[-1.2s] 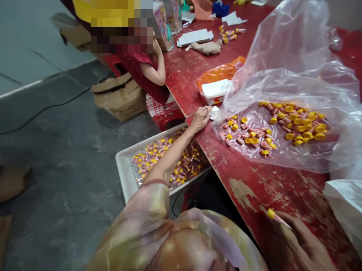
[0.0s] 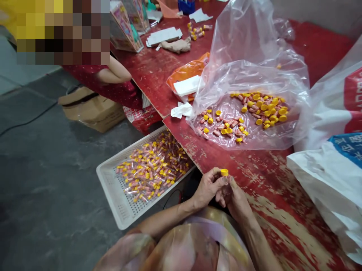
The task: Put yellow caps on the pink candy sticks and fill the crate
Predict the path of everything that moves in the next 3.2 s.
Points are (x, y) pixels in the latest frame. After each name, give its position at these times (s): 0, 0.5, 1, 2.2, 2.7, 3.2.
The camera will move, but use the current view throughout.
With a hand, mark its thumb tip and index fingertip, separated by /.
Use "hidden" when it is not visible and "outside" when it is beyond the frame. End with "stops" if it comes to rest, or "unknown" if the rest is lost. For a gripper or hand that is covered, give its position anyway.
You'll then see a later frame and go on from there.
crumpled white tissue: (182, 111) (182, 111) (182, 111) (182, 111) (190, 112) hidden
pink candy stick with yellow cap: (225, 178) (221, 170) hidden hidden hidden hidden
left hand: (228, 179)/(227, 178) (223, 174)/(224, 168) (238, 179)/(237, 181) (156, 144)/(157, 142) (191, 113)/(189, 113) unknown
right hand: (230, 177)/(219, 187) (253, 195)/(245, 198) (257, 198)/(255, 196) unknown

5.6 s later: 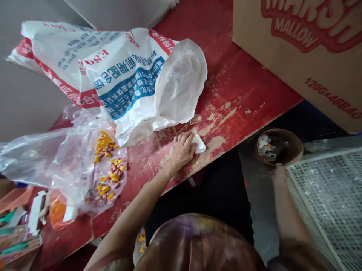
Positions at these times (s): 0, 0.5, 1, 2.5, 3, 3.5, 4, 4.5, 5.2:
crumpled white tissue: (197, 144) (194, 145) (171, 156) (166, 157) (166, 155) (165, 156) (162, 159) (160, 162) (156, 165)
round beige waste bucket: (278, 149) (283, 161) (288, 175) hidden hidden (277, 154) (244, 183) (221, 223) (187, 236)
left hand: (194, 144)/(195, 135) (189, 144)/(191, 136) (168, 158)/(167, 149) (167, 162)/(164, 148) (165, 160)/(163, 147) (168, 161)/(165, 149) (164, 160)/(163, 151) (160, 161)/(162, 155) (159, 165)/(161, 159)

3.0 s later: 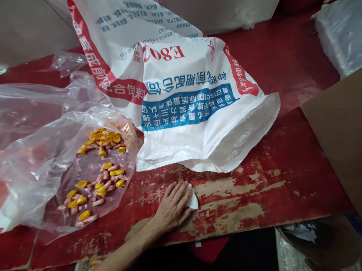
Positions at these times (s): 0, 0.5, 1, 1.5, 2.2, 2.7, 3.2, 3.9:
crumpled white tissue: (192, 199) (189, 208) (187, 215) (183, 222) (178, 222) (174, 218) (176, 223) (165, 246)
round beige waste bucket: hidden (316, 261) outside outside outside outside stops
left hand: (190, 207)/(192, 189) (193, 208)/(192, 190) (190, 208)/(191, 194) (185, 209)/(188, 199) (183, 212)/(185, 202) (175, 210)/(179, 197) (172, 213)/(173, 194) (157, 221)/(163, 197)

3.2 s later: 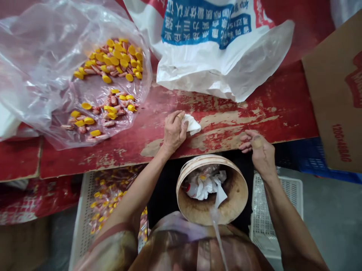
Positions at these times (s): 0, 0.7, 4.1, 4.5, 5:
crumpled white tissue: (192, 124) (186, 130) stops
pink candy stick with yellow cap: hidden hidden (144, 103) (195, 129) (194, 146)
left hand: (186, 122)/(185, 113) (176, 120)/(178, 109) (145, 108)/(149, 101) (188, 131)/(187, 122) (186, 150)/(193, 141)
right hand: (255, 138)/(245, 132) (211, 123)/(206, 110) (239, 91)/(239, 87) (222, 132)/(215, 120) (198, 149)/(189, 143)

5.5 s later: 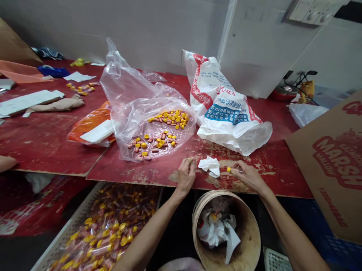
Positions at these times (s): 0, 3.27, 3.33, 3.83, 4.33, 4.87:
pink candy stick with yellow cap: hidden (186, 137) (194, 147) (203, 150) (208, 150) (213, 150)
left hand: (194, 163)/(197, 159) (185, 136)/(186, 136) (193, 146)/(194, 145) (201, 150)/(203, 146) (242, 131)/(234, 132) (238, 136)/(240, 136)
right hand: (231, 170)/(232, 169) (230, 139)/(234, 141) (231, 138)/(234, 140) unknown

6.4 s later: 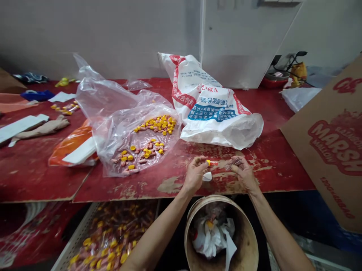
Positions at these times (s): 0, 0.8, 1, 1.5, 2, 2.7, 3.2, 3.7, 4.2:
pink candy stick with yellow cap: (212, 163) (211, 182) (211, 181) (207, 181) (235, 170) (216, 173) (202, 175) hidden hidden
left hand: (209, 162)/(205, 160) (207, 182)/(208, 179) (205, 185)/(209, 176) (203, 183)/(209, 176) (189, 171)/(194, 166) (183, 169)/(186, 163) (200, 183)/(201, 171) (118, 218)/(119, 216) (124, 202)/(127, 199)
right hand: (231, 166)/(233, 159) (215, 186)/(213, 177) (211, 185)/(214, 182) (205, 182)/(208, 180) (227, 173)/(230, 174) (233, 175)/(235, 175) (203, 176)/(206, 177) (248, 144)/(246, 143) (238, 126)/(241, 129)

